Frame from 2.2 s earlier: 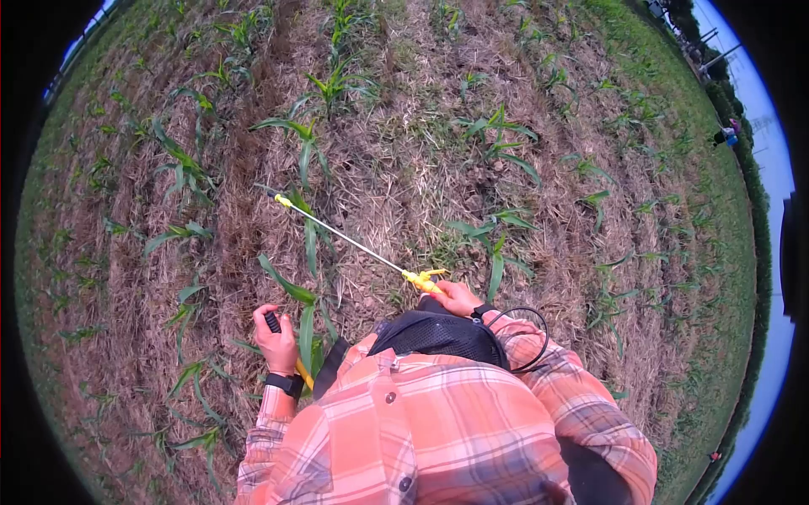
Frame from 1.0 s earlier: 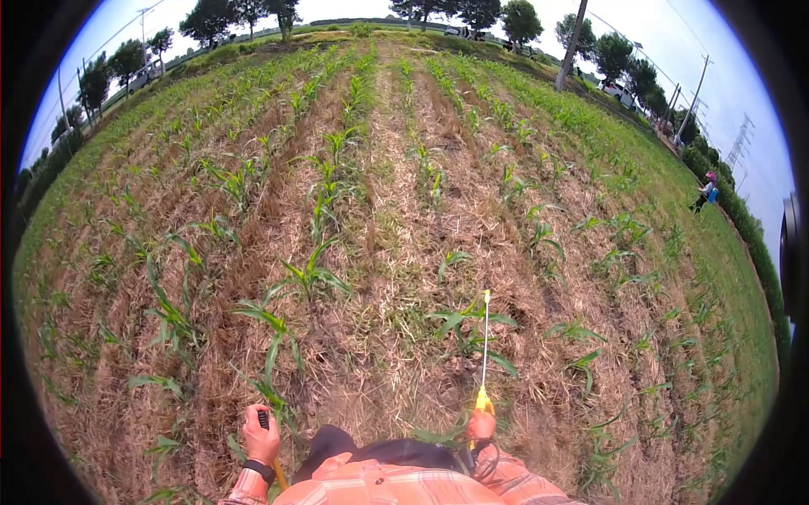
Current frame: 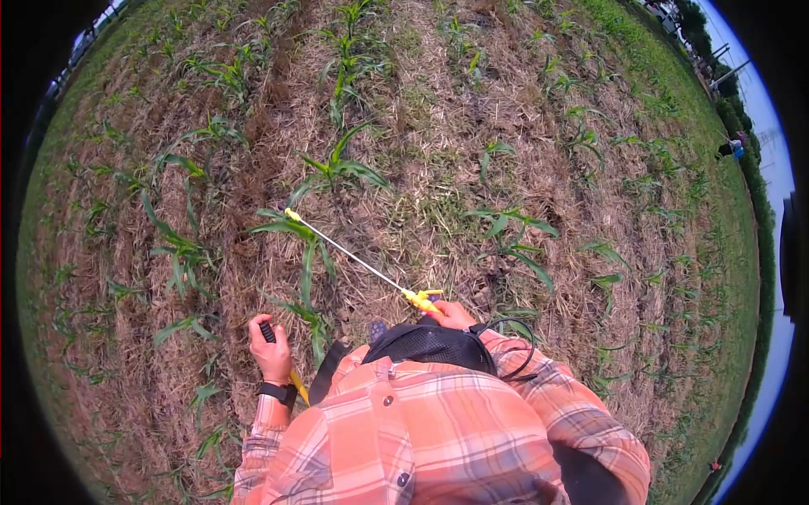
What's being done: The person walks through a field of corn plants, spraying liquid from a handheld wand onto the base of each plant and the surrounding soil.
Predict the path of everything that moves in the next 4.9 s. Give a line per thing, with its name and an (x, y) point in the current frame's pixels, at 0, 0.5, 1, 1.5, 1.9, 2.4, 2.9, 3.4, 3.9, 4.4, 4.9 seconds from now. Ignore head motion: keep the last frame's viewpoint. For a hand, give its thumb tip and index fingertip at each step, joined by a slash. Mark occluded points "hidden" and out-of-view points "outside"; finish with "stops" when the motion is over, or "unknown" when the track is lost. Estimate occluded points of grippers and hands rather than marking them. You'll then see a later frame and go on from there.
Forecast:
yellow-handled spray wand: (364, 264) (425, 212) (520, 186) (517, 159) (433, 129) (383, 136) (459, 90) (507, 78) (441, 59) (407, 54) (472, 44)
yellow pump lever with black grip: (283, 359) (310, 286) (361, 223) (347, 175) (318, 152) (320, 123) (380, 70) (384, 55) (367, 44) (377, 36) (420, 12)
left hand: (278, 327)/(270, 319) (309, 256)/(301, 246) (360, 195)/(356, 185) (348, 153)/(344, 144) (319, 132)/(314, 123) (320, 105)/(315, 98) (378, 58)/(375, 52) (384, 45)/(379, 39) (368, 35)/(362, 31) (373, 30)/(369, 24) (418, 7)/(415, 3)
right hand: (429, 313)/(431, 309) (462, 268)/(463, 269) (522, 232)/(520, 240) (517, 202)/(513, 210) (462, 175)/(462, 183) (442, 162)/(442, 166) (485, 127)/(486, 132) (508, 108)/(507, 112) (464, 87)/(466, 96) (453, 68)/(452, 76) (494, 66)/(495, 73)

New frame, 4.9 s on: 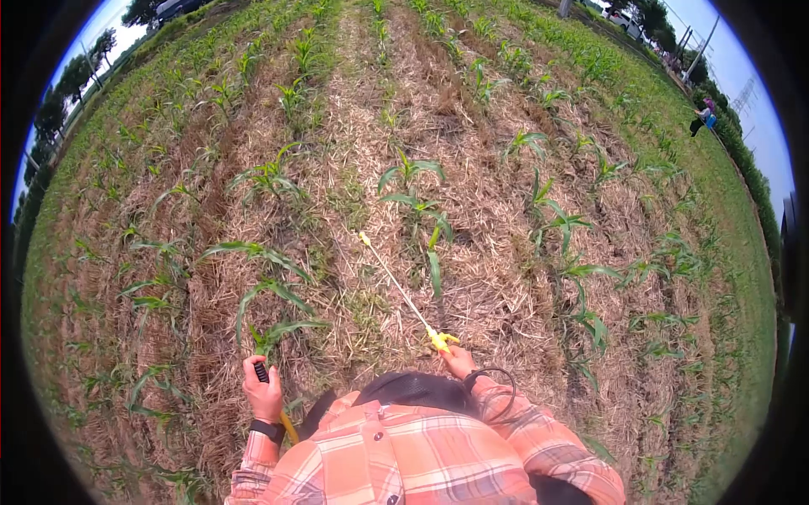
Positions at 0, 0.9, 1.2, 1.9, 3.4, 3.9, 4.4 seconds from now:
yellow-handled spray wand: (407, 298) (405, 240) (334, 247) (371, 199) (304, 152) (346, 122) (424, 102)
yellow pump lever with black grip: (276, 398) (239, 331) (224, 324) (266, 243) (217, 139) (275, 140) (280, 83)
left hand: (271, 369)/(264, 362) (238, 306)/(231, 298) (223, 302)/(217, 294) (267, 225)/(262, 219) (227, 140)/(222, 137) (276, 132)/(273, 128) (280, 79)/(276, 76)
right hand: (441, 351)/(443, 359) (424, 295)/(425, 302) (378, 289)/(384, 295) (404, 236)/(407, 242) (349, 159)/(354, 165) (374, 139)/(377, 146) (425, 124)/(424, 129)

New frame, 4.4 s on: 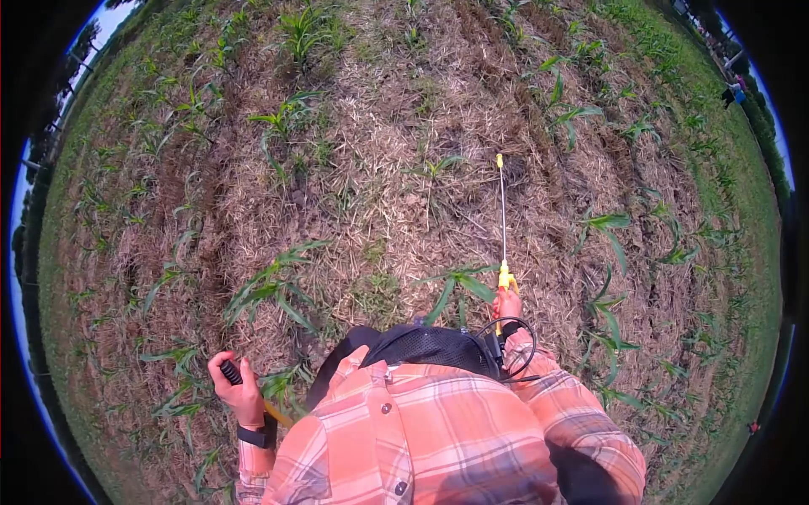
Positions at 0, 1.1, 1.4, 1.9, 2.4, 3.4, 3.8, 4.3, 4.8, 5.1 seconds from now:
yellow-handled spray wand: (503, 230) (301, 193) (303, 183) (402, 98) (460, 81) (301, 80) (334, 65) (410, 26) (418, 12) (368, 12)
yellow pump lever with black grip: (253, 394) (229, 264) (228, 234) (267, 148) (272, 127) (246, 105) (265, 59) (294, 30) (292, 23) (278, 16)
left hand: (242, 360)/(231, 355) (229, 240)/(224, 234) (225, 214)/(220, 208) (267, 131)/(261, 124) (273, 112)/(268, 107) (247, 95)/(243, 92) (266, 53)/(263, 50) (294, 26)/(291, 22) (292, 19)/(290, 16) (280, 14)/(277, 12)
right hand: (501, 287)/(498, 295) (358, 223)/(365, 226) (360, 203)/(366, 205) (431, 139)/(432, 148) (461, 118)/(459, 125) (349, 83)/(353, 87) (375, 70)/(378, 75) (423, 45)/(423, 49) (422, 29)/(420, 33) (382, 24)/(382, 27)

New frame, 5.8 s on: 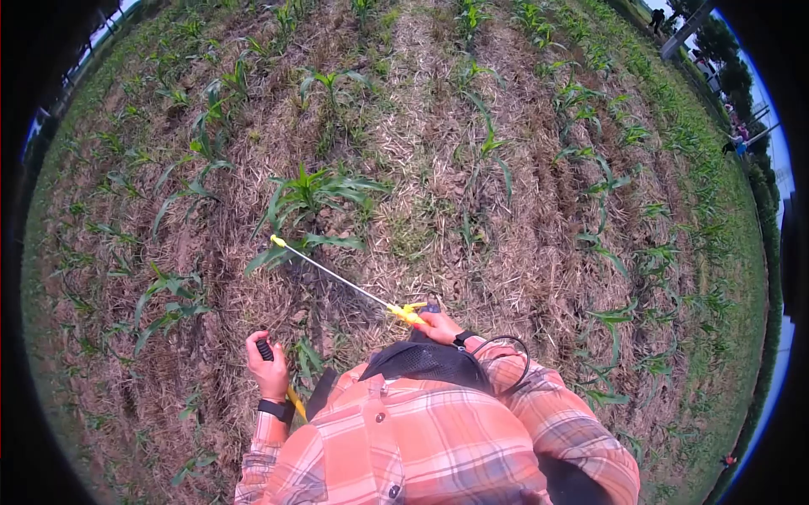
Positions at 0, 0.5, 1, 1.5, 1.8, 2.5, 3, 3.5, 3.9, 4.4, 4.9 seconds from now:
yellow-handled spray wand: (349, 283) (455, 202) (544, 193) (461, 147) (388, 135) (426, 101) (518, 94) (464, 63) (383, 53) (392, 50) (473, 55)
yellow pump lever with black grip: (279, 375) (321, 299) (322, 254) (284, 184) (277, 171) (317, 111) (339, 86) (325, 70) (315, 69) (339, 33) (368, 16)
left hand: (275, 344)/(265, 336) (319, 266)/(312, 253) (324, 224)/(317, 213) (290, 162)/(284, 152) (283, 152)/(277, 141) (319, 98)/(315, 88) (343, 76)/(340, 68) (328, 60)/(326, 53) (316, 62)/(314, 55) (341, 28)/(338, 23) (371, 12)/(368, 8)
right hand: (414, 327)/(417, 325) (480, 262)/(478, 269) (533, 234)/(528, 241) (467, 197)/(466, 205) (425, 182)/(427, 190) (451, 139)/(451, 147) (510, 125)/(506, 130) (469, 95)/(467, 101) (418, 72)/(420, 81) (428, 69)/(428, 75) (481, 77)/(479, 81)

